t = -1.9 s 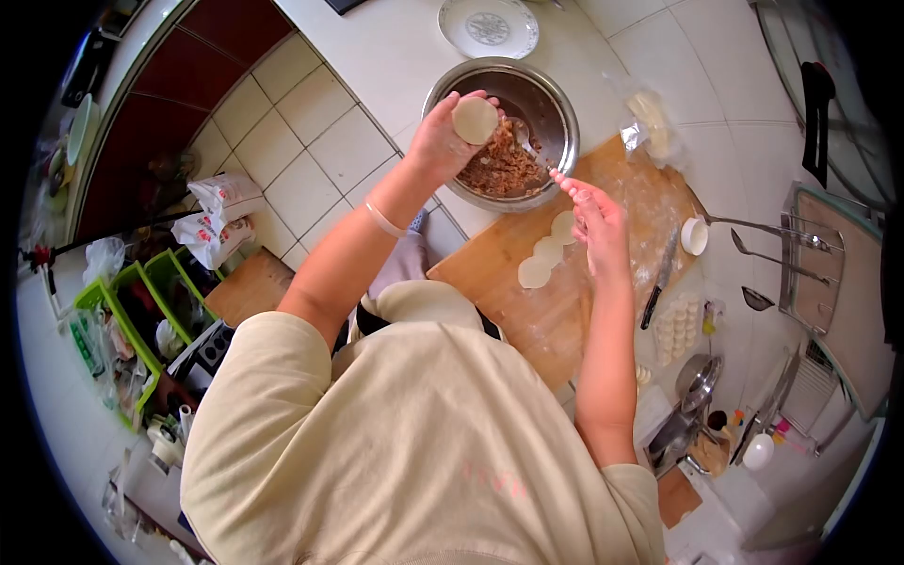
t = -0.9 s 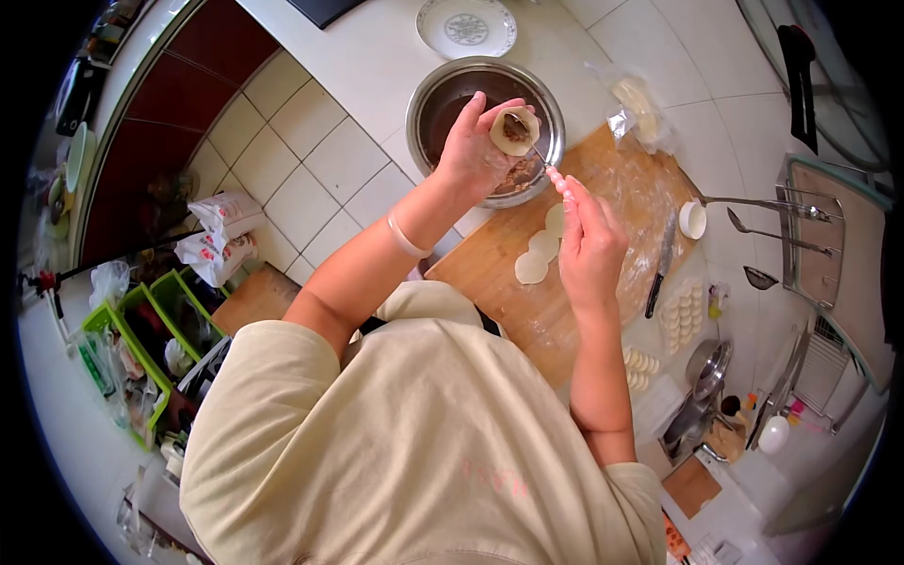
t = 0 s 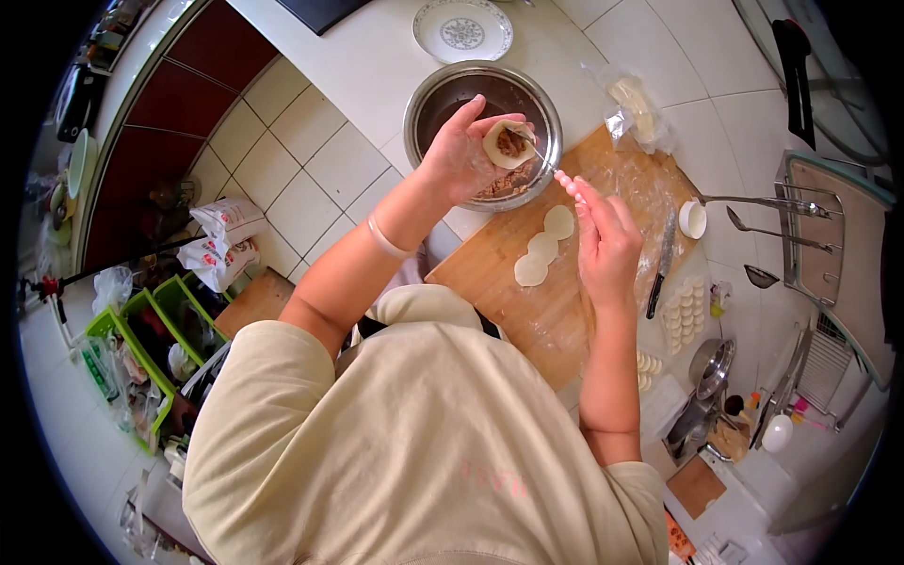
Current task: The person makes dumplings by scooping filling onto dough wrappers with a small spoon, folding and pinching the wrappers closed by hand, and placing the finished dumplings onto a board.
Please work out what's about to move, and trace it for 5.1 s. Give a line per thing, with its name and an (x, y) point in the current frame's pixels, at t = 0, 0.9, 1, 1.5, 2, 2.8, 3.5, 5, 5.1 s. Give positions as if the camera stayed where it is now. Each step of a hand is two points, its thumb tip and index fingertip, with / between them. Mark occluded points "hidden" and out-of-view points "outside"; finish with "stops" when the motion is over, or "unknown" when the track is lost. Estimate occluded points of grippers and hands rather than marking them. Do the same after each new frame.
small spoon with pink handle: (549, 165) (526, 163) (510, 173) (507, 176) stops
round dumpling wrapper: (508, 144) (479, 144) (477, 145) (515, 167) (534, 209) (550, 229) (548, 231) (566, 223) (565, 222)
left hand: (479, 97)/(526, 116) (453, 113)/(485, 117) (449, 117)/(482, 119) (491, 144)/(528, 154) (540, 214)/(554, 195) (548, 242)/(555, 181) (549, 246)/(572, 177) (557, 228)/(575, 221) (558, 230)/(575, 220)
right hand: (586, 205)/(582, 179) (551, 177)/(545, 171) (523, 180)/(523, 176) (526, 193)/(520, 186) (556, 215)/(561, 210) (574, 236)/(582, 233) (563, 242)/(571, 235) (593, 228)/(565, 189) (587, 222)/(564, 188)

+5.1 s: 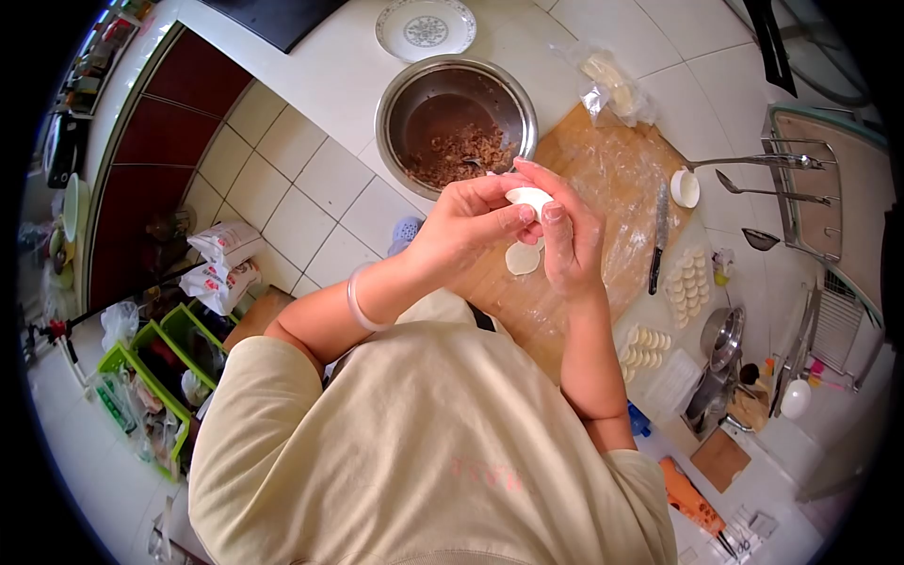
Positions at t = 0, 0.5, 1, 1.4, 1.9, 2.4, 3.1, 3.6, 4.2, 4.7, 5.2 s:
round dumpling wrapper: (530, 202) (524, 186) (523, 198) (532, 208) (581, 197) (610, 260) (649, 313) (603, 313) (641, 238) (653, 359) (640, 376)
left hand: (523, 211)/(542, 199) (507, 162)/(529, 143) (528, 165)/(559, 180) (533, 175)/(564, 190) (547, 171)/(565, 158) (590, 252)/(598, 240) (638, 316)/(640, 304) (599, 307)/(598, 302) (547, 279)/(547, 278) (562, 301)/(564, 301) (560, 304)/(561, 303)
right hand: (549, 198)/(525, 168) (552, 160)/(508, 170) (542, 165)/(508, 161) (548, 178)/(513, 185) (630, 183)/(565, 192) (596, 251)/(612, 209) (655, 324)/(664, 325) (610, 314)/(608, 305) (643, 239)/(643, 236) (659, 360)/(658, 357) (644, 377)/(646, 374)

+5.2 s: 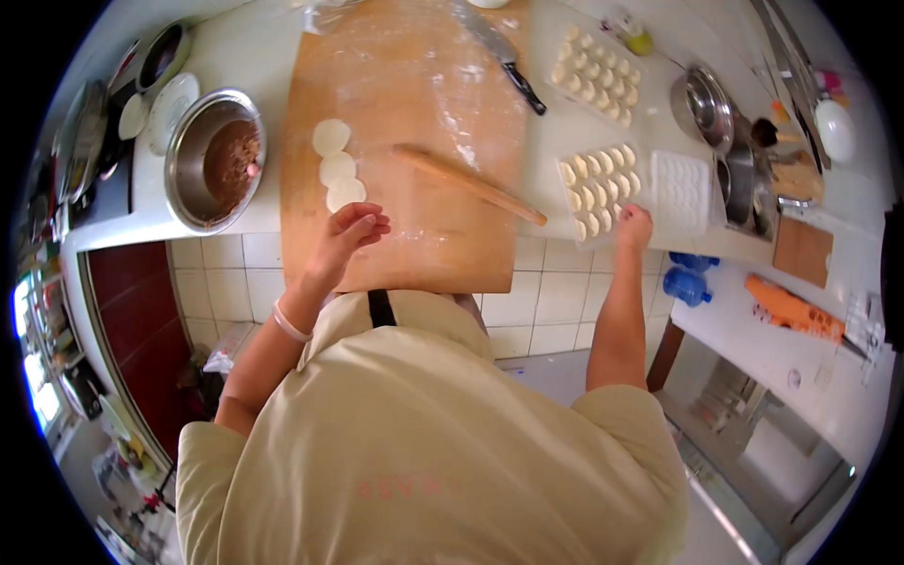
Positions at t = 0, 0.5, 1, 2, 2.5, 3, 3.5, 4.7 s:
small spoon with pink handle: (253, 168) (253, 168) (253, 168) (246, 138) (249, 151) (245, 181) (245, 185) (187, 163)
round dumpling wrapper: (331, 137) (328, 136) (312, 122) (181, 171) (188, 178) (185, 185) (178, 192) (188, 164)
left hand: (371, 216)/(380, 212) (334, 246)/(321, 225) (224, 220)/(211, 195) (144, 185)/(155, 166) (150, 189)/(163, 170) (147, 196)/(161, 176) (142, 207)/(153, 186) (137, 189)/(152, 160)
right hand: (626, 212)/(627, 206) (318, 138)/(318, 120) (280, 133)/(282, 126) (219, 148)/(229, 143) (223, 155)/(231, 154) (217, 178)/(224, 177) (224, 179)/(231, 187) (175, 180)/(155, 175)

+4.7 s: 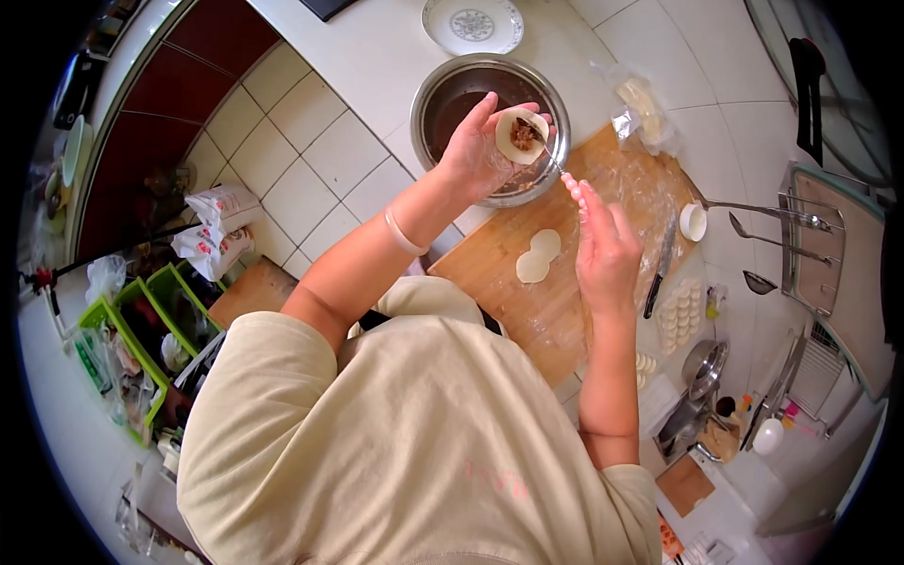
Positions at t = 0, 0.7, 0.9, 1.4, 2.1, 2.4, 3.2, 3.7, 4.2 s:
small spoon with pink handle: (555, 164) (556, 161) (551, 159) (498, 179) (467, 178) (449, 199) (513, 207) (552, 191) (563, 177)
round dumpling wrapper: (521, 136) (512, 136) (503, 133) (416, 151) (414, 184) (420, 185) (474, 169) (503, 140) (501, 139)
left hand: (492, 93)/(538, 108) (485, 95)/(535, 108) (472, 93)/(522, 102) (388, 114)/(431, 123) (398, 154)/(424, 164) (403, 154)/(429, 163) (452, 127)/(494, 143) (481, 100)/(526, 117) (481, 100)/(519, 115)
right hand: (590, 211)/(589, 184) (588, 207)/(589, 181) (580, 204)/(579, 181) (524, 187)/(515, 182) (491, 190)/(483, 181) (470, 214)/(463, 202) (549, 242)/(546, 217) (575, 235)/(573, 207) (589, 214)/(588, 195)

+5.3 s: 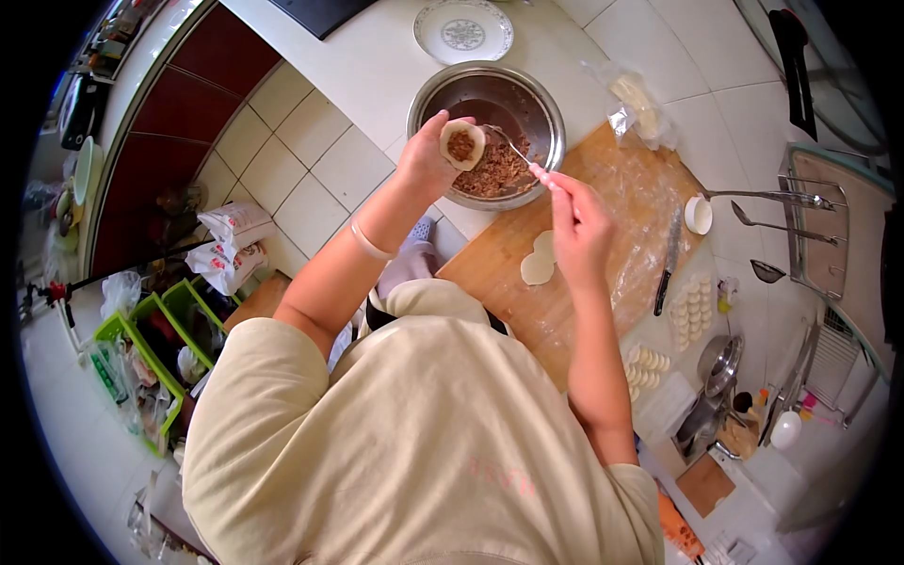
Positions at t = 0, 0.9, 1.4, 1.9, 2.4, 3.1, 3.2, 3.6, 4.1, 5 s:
small spoon with pink handle: (528, 162) (506, 173) (497, 178) stops
round dumpling wrapper: (460, 145) (517, 175) (524, 211) (536, 213) (544, 211) (545, 219) (544, 221) (545, 219) (545, 216) (562, 207)
left hand: (441, 115)/(474, 122) (492, 135)/(536, 151) (536, 218)/(549, 192) (539, 225)/(556, 185) (542, 221)/(558, 192) (548, 231)/(555, 162) (552, 239)/(561, 166) (547, 236)/(559, 163) (546, 234)/(564, 162) (554, 211)/(577, 201)
right hand: (555, 188)/(550, 175) (528, 203)/(529, 197) (540, 209)/(548, 202) (555, 216)/(569, 210) (566, 219)/(582, 211) (570, 214)/(588, 201) (556, 225)/(572, 206) (548, 224)/(561, 213) (549, 217)/(555, 211) (584, 203)/(561, 170)

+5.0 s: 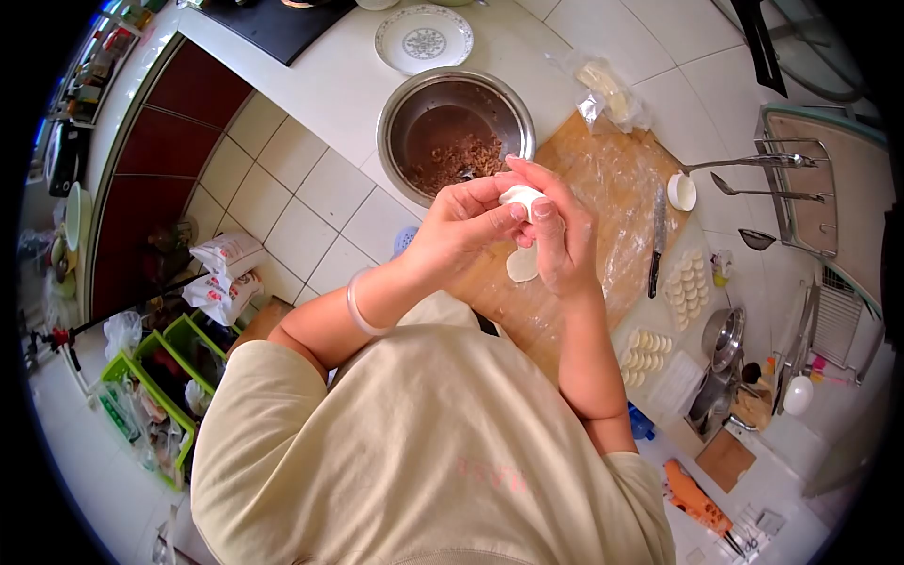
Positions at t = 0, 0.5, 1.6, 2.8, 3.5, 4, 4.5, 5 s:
round dumpling wrapper: (523, 201) (534, 202) (545, 228) (651, 319) (627, 299) (640, 241) (652, 358) (647, 378)
left hand: (515, 205)/(538, 193) (507, 182)/(525, 157) (552, 202)/(578, 209) (634, 303)/(641, 300) (627, 295)/(626, 292) (580, 290)/(580, 291) (579, 302)/(581, 303) (567, 311)/(569, 311)
right hand: (542, 194)/(519, 164) (565, 178)/(518, 190) (575, 199)/(532, 196) (647, 321)/(673, 301) (633, 298)/(631, 291) (640, 242)/(642, 240) (660, 357)/(660, 354) (649, 380)/(651, 379)

